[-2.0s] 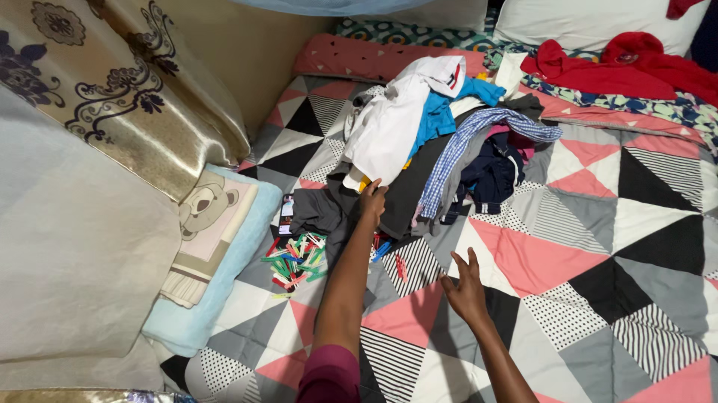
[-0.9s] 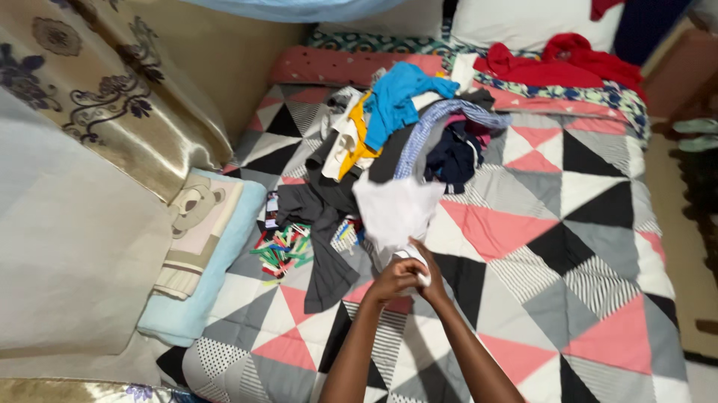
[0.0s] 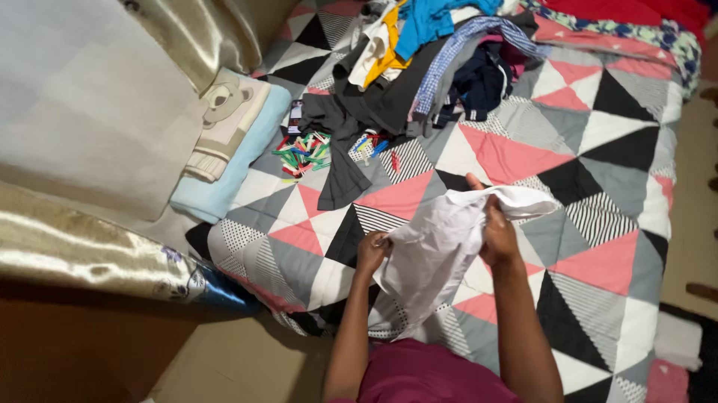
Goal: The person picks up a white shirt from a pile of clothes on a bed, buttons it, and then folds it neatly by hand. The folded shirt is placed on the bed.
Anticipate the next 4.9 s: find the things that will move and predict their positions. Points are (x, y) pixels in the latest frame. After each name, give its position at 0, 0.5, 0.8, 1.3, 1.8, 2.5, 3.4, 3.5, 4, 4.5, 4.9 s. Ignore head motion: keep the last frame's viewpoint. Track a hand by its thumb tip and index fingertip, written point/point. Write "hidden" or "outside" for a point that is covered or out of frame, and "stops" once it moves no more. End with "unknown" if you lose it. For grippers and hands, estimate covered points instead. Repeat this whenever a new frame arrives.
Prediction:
white shirt with striped cuffs: (438, 246) (495, 236) (476, 247) (462, 247) (461, 243) (459, 245) (453, 253) (453, 252) (453, 254) (426, 241) (445, 249)
left hand: (388, 239)/(390, 237) (387, 212)/(385, 210) (417, 277)/(419, 275) (397, 260)/(392, 273) (409, 248)/(405, 260) (420, 231)/(417, 238) (418, 225)/(425, 227) (407, 219)/(415, 221) (418, 228)/(442, 234) (383, 213)/(403, 207) (426, 240)/(438, 241)
right hand: (495, 193)/(469, 178) (613, 251)/(587, 222) (561, 270)/(578, 277) (426, 274)/(430, 263) (405, 290)/(405, 275) (423, 259)/(421, 250) (444, 255)/(440, 257) (454, 250)/(447, 254) (442, 262)/(445, 233) (471, 258)/(467, 250) (440, 257)/(434, 252)

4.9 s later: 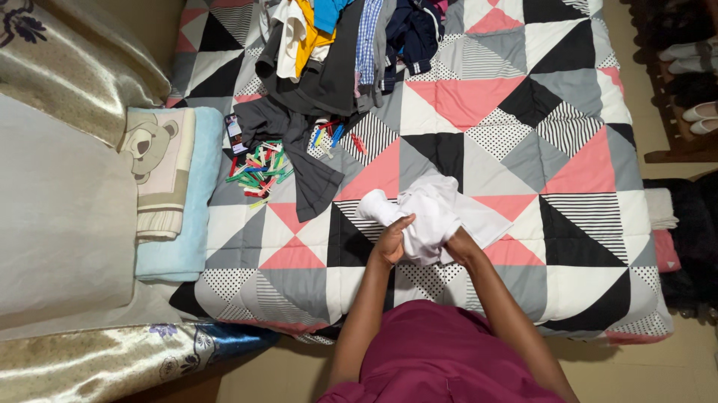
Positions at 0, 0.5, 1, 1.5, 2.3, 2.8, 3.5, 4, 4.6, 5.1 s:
white shirt with striped cuffs: (432, 218) (428, 223) (428, 222) (440, 222) (441, 234) (452, 224) (455, 239) (433, 229) (439, 237) (438, 232)
left hand: (411, 216)/(423, 212) (395, 207)/(414, 203) (386, 211)/(400, 203) (424, 223)/(439, 237) (427, 225)/(429, 219) (436, 218)/(427, 195) (453, 245)/(452, 229) (380, 200)/(371, 192) (418, 206)/(419, 204) (404, 211)/(399, 218)
right hand: (429, 228)/(422, 225) (463, 208)/(456, 211) (486, 205)/(475, 214) (447, 232)/(440, 213) (431, 226)/(427, 223) (469, 193)/(458, 190) (431, 234)/(430, 219) (483, 199)/(481, 193) (421, 244)/(429, 221) (448, 203)/(454, 196)

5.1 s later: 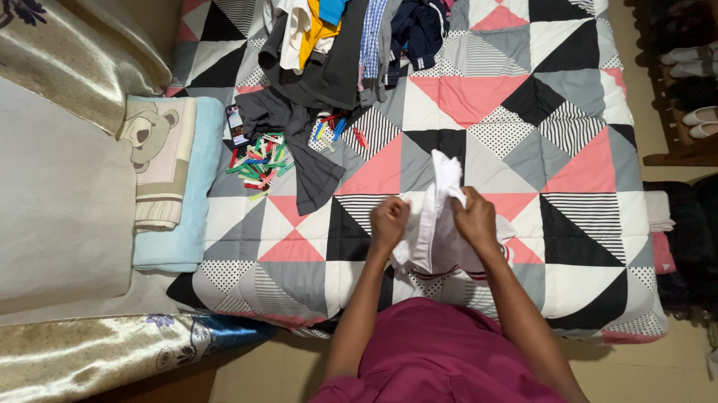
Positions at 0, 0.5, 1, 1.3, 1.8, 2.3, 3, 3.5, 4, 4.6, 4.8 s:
white shirt with striped cuffs: (442, 227) (448, 216) (457, 214) (456, 213) (436, 181) (467, 106) (422, 204) stops
left hand: (408, 204)/(403, 212) (449, 247)/(425, 231) (432, 227)/(424, 219) (375, 199)/(379, 192) (386, 142)/(383, 141) (369, 118)/(380, 113) (392, 278)/(391, 281) (408, 249)/(397, 239) (421, 253)/(421, 262) (419, 259)/(421, 252) (421, 256)/(421, 252)
right hand: (453, 197)/(459, 191) (471, 191)/(470, 187) (478, 192)/(477, 186) (512, 185)/(514, 180) (502, 129)/(507, 116) (543, 131)/(531, 118) (469, 275)/(461, 269) (442, 251)/(460, 248) (436, 260)/(436, 249) (428, 264)/(428, 255) (426, 260)/(430, 257)

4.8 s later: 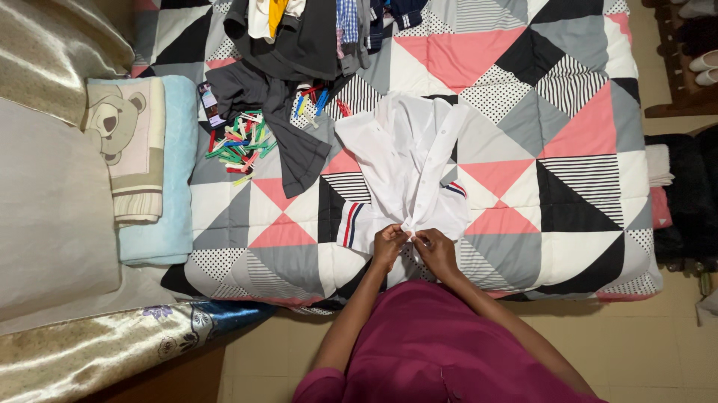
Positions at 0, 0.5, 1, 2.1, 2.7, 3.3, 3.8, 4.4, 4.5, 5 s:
left hand: (409, 233)/(408, 228) (412, 229)/(411, 227) (412, 232)/(413, 226) (419, 230)/(417, 228) (412, 227)/(406, 218) (415, 224)/(414, 218) (414, 224)/(417, 223) (421, 223)/(421, 224) (423, 223)/(423, 221) (414, 221)/(418, 219)
right hand: (414, 239)/(418, 234) (424, 233)/(424, 234) (419, 234)/(423, 233) (422, 230)/(419, 229) (415, 245)/(415, 241) (424, 224)/(423, 218) (422, 222)/(414, 226) (434, 213)/(436, 212) (428, 213)/(432, 212) (426, 223)/(423, 222)

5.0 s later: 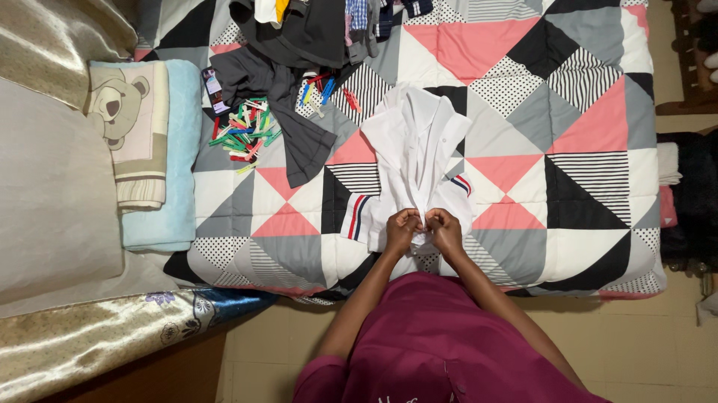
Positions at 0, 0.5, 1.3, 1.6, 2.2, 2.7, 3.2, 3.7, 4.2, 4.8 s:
right hand: (430, 219)/(426, 218) (428, 220)/(422, 221) (428, 221)/(428, 222) (421, 241)/(423, 236) (423, 220)/(427, 214) (424, 220)/(429, 223) (433, 208)/(440, 212) (429, 213)/(430, 215) stops

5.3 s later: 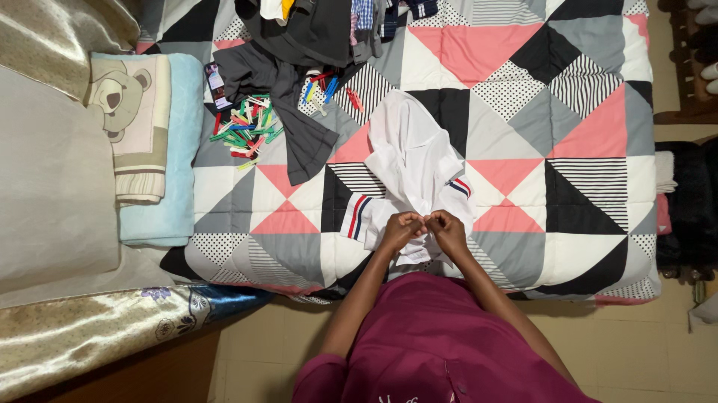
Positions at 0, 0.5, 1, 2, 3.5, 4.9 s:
left hand: (422, 221)/(424, 223) (412, 218)/(409, 209) (413, 213)/(417, 213) (417, 209)/(420, 209) (414, 214)/(417, 214) (396, 208)/(394, 196)
right hand: (428, 220)/(427, 221) (417, 232)/(414, 227) (424, 218)/(422, 219) (432, 201)/(439, 201) (426, 214)/(421, 217) (417, 213)/(417, 204)

